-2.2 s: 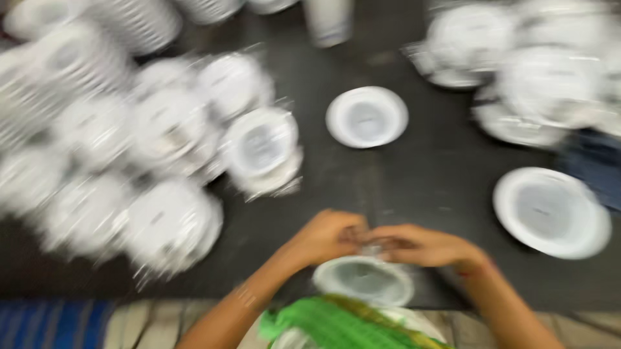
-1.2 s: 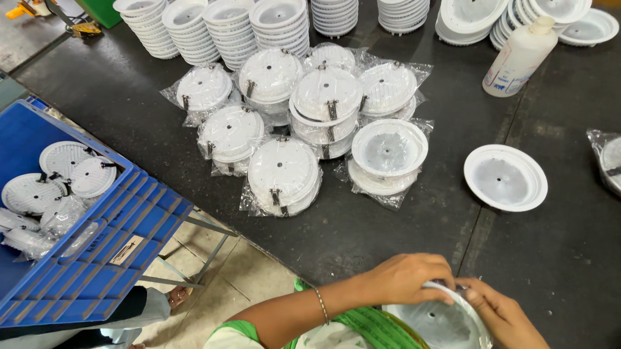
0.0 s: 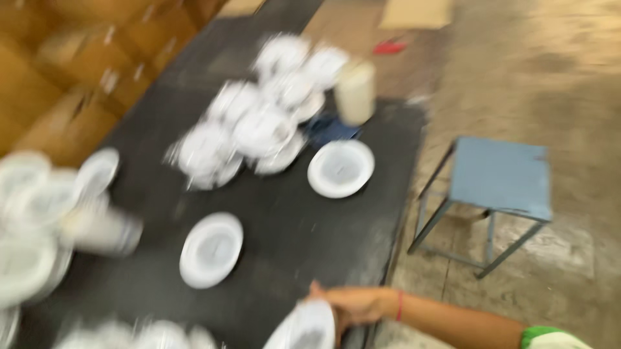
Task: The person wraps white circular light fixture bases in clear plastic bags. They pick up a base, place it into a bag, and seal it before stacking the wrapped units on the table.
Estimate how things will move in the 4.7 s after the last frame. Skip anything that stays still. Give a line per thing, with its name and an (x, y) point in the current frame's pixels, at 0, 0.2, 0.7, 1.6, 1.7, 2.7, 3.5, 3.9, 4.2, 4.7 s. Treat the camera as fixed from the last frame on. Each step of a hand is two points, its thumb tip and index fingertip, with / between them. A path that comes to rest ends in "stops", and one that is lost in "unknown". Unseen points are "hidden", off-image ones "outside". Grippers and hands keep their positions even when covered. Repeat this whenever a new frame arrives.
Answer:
white round fixture base in clear bag: (303, 330) outside (267, 327) (307, 231) (313, 232) (292, 291) outside outside outside outside
white round fixture base in clear bag: (165, 339) (165, 339) (165, 339) outside outside outside outside outside outside outside
left hand: (256, 325)/(231, 323) outside outside outside outside outside outside outside outside outside
right hand: (321, 289)/(306, 317) (328, 316)/(310, 311) (280, 291)/(270, 296) (328, 224)/(319, 229) (330, 223)/(323, 228) (308, 263)/(294, 264) (292, 336)/(282, 321) outside/(284, 322) outside/(270, 327) (173, 340)/(161, 317)

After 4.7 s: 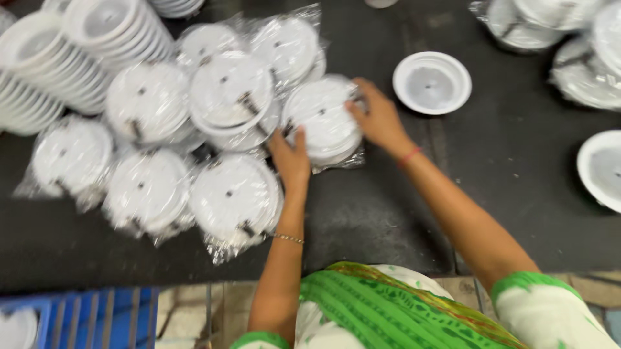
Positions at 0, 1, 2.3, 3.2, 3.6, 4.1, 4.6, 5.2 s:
white round fixture base: (432, 82) (461, 119) (468, 176) (468, 176) (468, 176) (468, 176) (564, 183) (418, 151)
larger white round fixture base: (604, 170) (604, 170) outside (603, 179) outside (598, 147) (611, 127) (597, 165)
left hand: (300, 128)/(282, 125) (299, 148)/(274, 142) (346, 193)/(330, 175) (354, 189)/(341, 174) (453, 187)/(429, 171) (444, 203)/(414, 194) (542, 186)/(516, 171) (445, 294)/(431, 282)
right hand: (346, 104)/(355, 79) (503, 136)/(488, 123) (608, 192)/(615, 169) outside outside outside outside (454, 202)/(439, 194)

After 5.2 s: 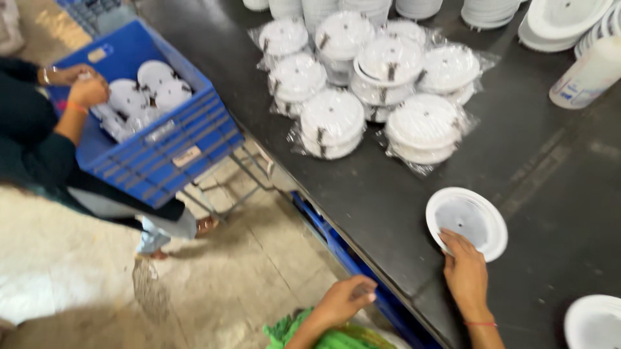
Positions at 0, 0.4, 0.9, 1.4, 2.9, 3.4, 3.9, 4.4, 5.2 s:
clear plastic bag: hidden hidden hidden hidden (148, 40) (205, 91) (250, 119) (279, 228) (376, 237)
left hand: (373, 298)/(373, 286) (272, 266)/(274, 256) (245, 239)/(245, 232) (230, 154)/(235, 150) (148, 29)/(151, 23) (192, 60)/(184, 45) (235, 132)/(241, 127) (248, 284)/(260, 279) (345, 197)/(345, 197)
right hand: (446, 250)/(441, 233) (314, 248)/(314, 236) (245, 200)/(243, 195) (239, 129)/(235, 121) (199, 67)/(207, 51) (250, 95)/(252, 93) (243, 160)/(244, 152) (280, 218)/(305, 201) (348, 282)/(408, 235)

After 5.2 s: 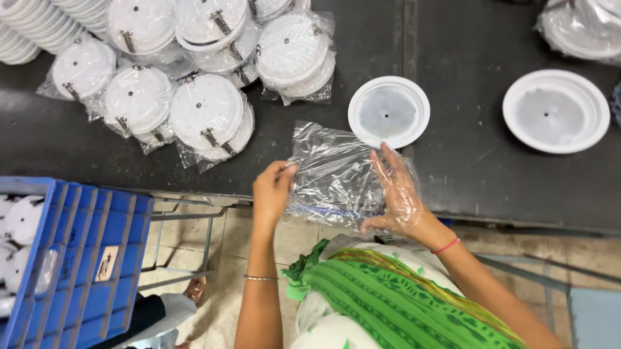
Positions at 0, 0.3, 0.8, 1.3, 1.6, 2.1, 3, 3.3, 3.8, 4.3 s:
white round fixture base: (388, 112) (388, 112) (388, 112) (388, 112) (388, 112) (388, 112) (433, 92) (442, 135) (424, 151) (420, 144)
clear plastic bag: (347, 177) (328, 166) (283, 180) (332, 159) (337, 159) (328, 146) (328, 139) (347, 136) (360, 129) (406, 119)
left hand: (293, 168)/(293, 167) (273, 158)/(274, 160) (292, 141)/(279, 141) (298, 137)/(294, 135) (280, 143)/(255, 129) (344, 168)/(335, 130) (358, 128)/(346, 114) (379, 125)/(367, 109) (441, 141)/(429, 119) (481, 155)/(477, 126)
right hand: (358, 233)/(372, 153) (390, 190)/(404, 119) (394, 167)/(387, 145) (350, 141)/(337, 114) (368, 130)/(363, 115) (366, 143)/(360, 128) (451, 116)/(458, 110) (495, 132)/(472, 123) (466, 150)/(444, 143) (465, 158)/(450, 139)

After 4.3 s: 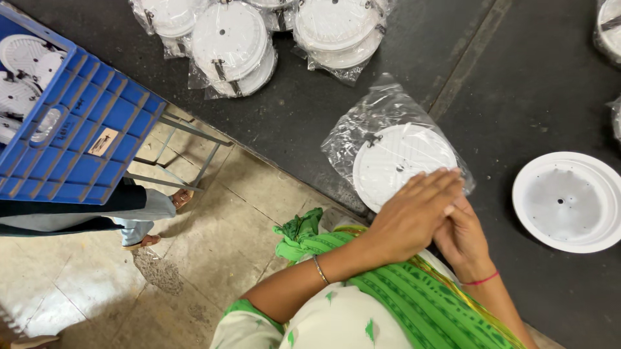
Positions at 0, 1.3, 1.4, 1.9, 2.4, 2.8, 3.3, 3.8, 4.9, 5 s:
white round fixture base: (405, 170) (403, 144) (403, 145) (404, 147) (403, 148) (404, 147) (405, 147) (387, 130) (325, 154) (321, 150)
clear plastic bag: (393, 141) (416, 148) (416, 148) (414, 142) (412, 145) (413, 144) (411, 142) (389, 122) (297, 107) (292, 100)
left hand: (445, 210)/(458, 181) (414, 202)/(436, 163) (417, 200)/(436, 161) (404, 205)/(430, 186) (411, 196)/(428, 181) (412, 196)/(428, 180) (402, 189)/(418, 185) (361, 131)/(378, 118) (305, 107)/(309, 110) (302, 105)/(307, 109)
right hand: (443, 204)/(442, 179) (435, 172)/(453, 149) (435, 175)/(452, 155) (440, 181)/(447, 166) (440, 174)/(445, 164) (440, 174)/(446, 164) (442, 174)/(447, 165) (423, 191)/(440, 166) (334, 137)/(343, 126) (330, 135)/(339, 126)

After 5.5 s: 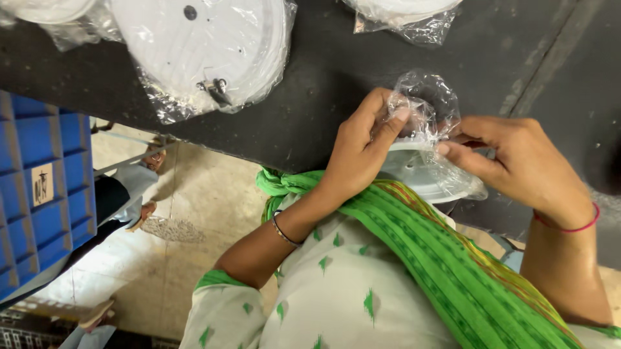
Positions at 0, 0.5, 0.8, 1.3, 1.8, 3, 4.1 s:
white round fixture base: (425, 172) (427, 158) (429, 156) (444, 161) (447, 162) (417, 161) (398, 117)
clear plastic bag: (429, 134) (428, 124) (430, 126) (449, 148) (449, 145) (424, 147) (407, 110)
left hand: (404, 113)/(405, 113) (407, 102)/(406, 99) (404, 105)/(405, 85) (439, 114)/(451, 102) (432, 180)/(448, 118) (423, 110)/(440, 103) (415, 106)/(407, 103)
right hand: (447, 151)/(451, 139) (445, 125)/(454, 126) (442, 129)/(448, 126) (451, 130)/(442, 123) (446, 127)/(447, 130) (441, 123)/(434, 124) (434, 96)/(421, 93)

